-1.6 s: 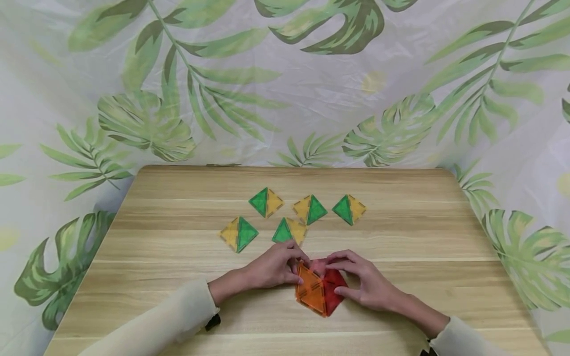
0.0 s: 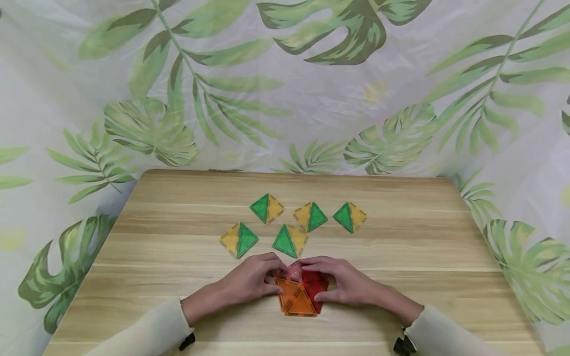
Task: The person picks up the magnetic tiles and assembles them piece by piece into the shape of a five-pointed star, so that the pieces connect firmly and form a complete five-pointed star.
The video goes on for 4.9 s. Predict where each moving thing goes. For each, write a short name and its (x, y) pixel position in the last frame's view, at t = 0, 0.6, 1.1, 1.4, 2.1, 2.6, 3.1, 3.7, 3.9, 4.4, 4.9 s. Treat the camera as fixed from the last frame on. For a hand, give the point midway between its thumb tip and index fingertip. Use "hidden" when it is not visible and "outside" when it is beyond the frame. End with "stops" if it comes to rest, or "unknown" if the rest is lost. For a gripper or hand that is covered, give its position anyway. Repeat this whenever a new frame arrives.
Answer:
green and yellow magnetic triangle pair: (289, 240) (289, 242) (291, 240) (293, 238) (295, 239) (290, 239) (286, 255) (286, 260) (286, 263) stops
left hand: (277, 279) (267, 240) (273, 237) (274, 231) (275, 233) (269, 236) (266, 256) (267, 262) (267, 265) (266, 253) (283, 261)
right hand: (297, 281) (291, 235) (288, 237) (288, 236) (291, 233) (291, 232) (285, 245) (283, 248) (282, 251) (289, 258) (295, 281)

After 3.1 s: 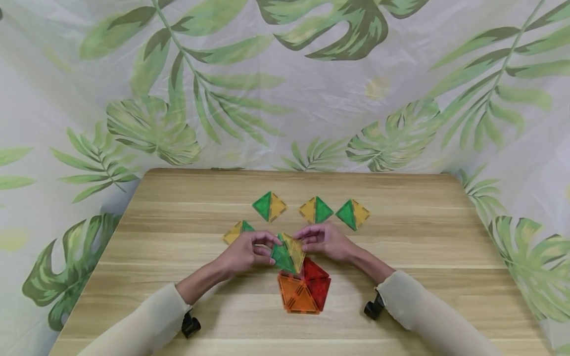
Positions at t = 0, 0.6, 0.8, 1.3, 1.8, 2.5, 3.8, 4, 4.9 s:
red and orange pentagonal magnetic tile base: (304, 287) (304, 287) (304, 287) (304, 287) (304, 285) (306, 269) stops
green and yellow magnetic triangle pair: (289, 253) (289, 258) (289, 261) (290, 261) (290, 265) (283, 263) stops
left hand: (268, 254) (269, 260) (269, 263) (269, 251) (285, 259) (271, 258) (216, 230) (217, 232) (223, 230)
right hand: (288, 243) (285, 246) (284, 249) (291, 256) (297, 279) (304, 260) (260, 228) (256, 229) (249, 231)

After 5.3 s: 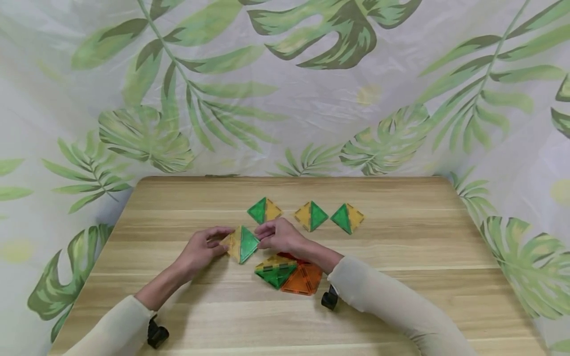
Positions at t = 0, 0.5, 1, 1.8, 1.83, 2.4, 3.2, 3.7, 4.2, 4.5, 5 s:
red and orange pentagonal magnetic tile base: (301, 272) (301, 272) (301, 272) (301, 272) (301, 272) (301, 272) (301, 272) (300, 271) (299, 264) (296, 263) (291, 263)
green and yellow magnetic triangle pair: (276, 271) (276, 271) (276, 271) (276, 271) (276, 271) (276, 271) (276, 271) (274, 272) (278, 277) (281, 282) (281, 286)
green and yellow magnetic triangle pair: (241, 244) (253, 239) (271, 238) (286, 239) (286, 239) (285, 245) (283, 246) (286, 249) (277, 250) (273, 258) (267, 264)
left hand: (222, 237) (233, 233) (250, 235) (267, 238) (267, 238) (269, 242) (267, 235) (283, 243) (273, 247) (263, 255) (252, 258)
right hand: (246, 239) (252, 232) (268, 228) (280, 229) (280, 229) (279, 233) (285, 244) (289, 268) (296, 263) (294, 259) (286, 256)

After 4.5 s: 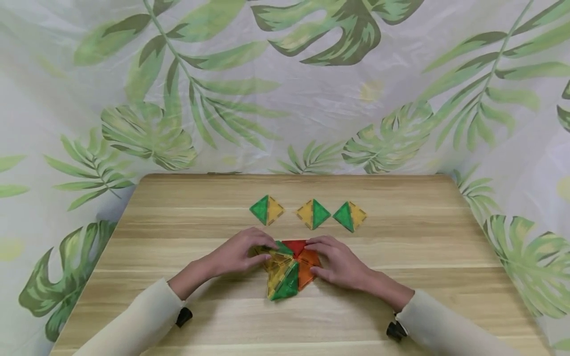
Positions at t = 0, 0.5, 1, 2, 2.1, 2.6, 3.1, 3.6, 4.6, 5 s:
green and yellow magnetic triangle pair: (266, 211) (266, 211) (266, 211) (267, 212) (267, 212) (267, 214) (270, 217) (276, 219) (283, 234) (281, 238)
left hand: (265, 252) (254, 255) (241, 214) (246, 210) (246, 210) (246, 209) (253, 210) (258, 213) (265, 231) (264, 233)
right hand: (297, 257) (288, 253) (279, 219) (269, 211) (269, 211) (268, 213) (268, 213) (276, 215) (282, 227) (280, 231)

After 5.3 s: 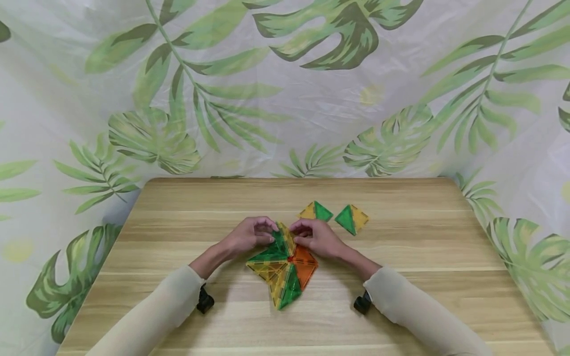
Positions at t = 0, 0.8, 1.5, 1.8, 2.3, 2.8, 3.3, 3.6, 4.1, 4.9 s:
red and orange pentagonal magnetic tile base: (297, 265) (297, 265) (292, 258) (287, 256) stops
green and yellow magnetic triangle pair: (286, 286) (286, 286) (291, 281) (296, 278) stops
green and yellow magnetic triangle pair: (267, 266) (268, 266) (266, 267) (267, 273) (269, 280) stops
green and yellow magnetic triangle pair: (282, 241) (283, 243) (271, 245) (265, 248) (261, 257) stops
left hand: (265, 235) (276, 230) (260, 236) (253, 241) (256, 238) (279, 209) (286, 212) stops
right hand: (281, 235) (288, 260) (289, 250) (286, 245) (292, 238) (315, 215) (316, 213) (316, 214) (313, 215) (306, 220)

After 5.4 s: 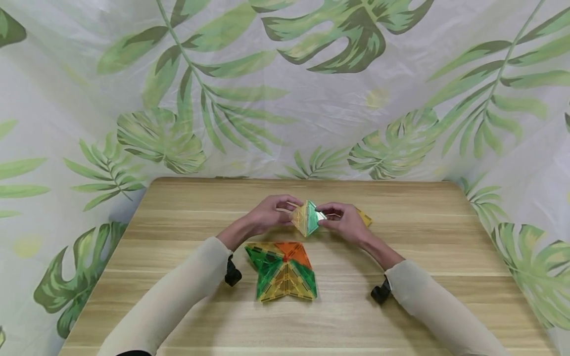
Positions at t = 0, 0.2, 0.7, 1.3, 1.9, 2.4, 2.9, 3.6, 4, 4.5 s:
red and orange pentagonal magnetic tile base: (289, 259) (289, 259) (289, 259) (289, 259) (289, 259) (289, 259) (290, 261) (295, 258) (303, 257) (304, 257)
green and yellow magnetic triangle pair: (302, 280) (302, 280) (302, 280) (302, 280) (302, 280) (302, 280) (302, 282) (312, 270) (323, 262) (324, 260)
green and yellow magnetic triangle pair: (273, 280) (273, 280) (273, 280) (273, 280) (273, 280) (273, 280) (272, 281) (290, 284) (313, 282) (315, 282)
green and yellow magnetic triangle pair: (265, 257) (265, 257) (265, 257) (265, 257) (265, 257) (265, 257) (264, 259) (269, 268) (284, 280) (286, 280)
green and yellow magnetic triangle pair: (307, 219) (304, 221) (292, 227) (287, 234) (285, 238) (285, 239) (285, 240) (280, 241) (282, 252) (282, 253)
left hand: (288, 211) (284, 213) (272, 224) (267, 229) (268, 233) (269, 224) (281, 222) (270, 229) (268, 238) (290, 220)
right hand: (306, 217) (304, 217) (292, 224) (285, 230) (284, 233) (285, 238) (282, 265) (296, 262) (307, 255) (329, 229)

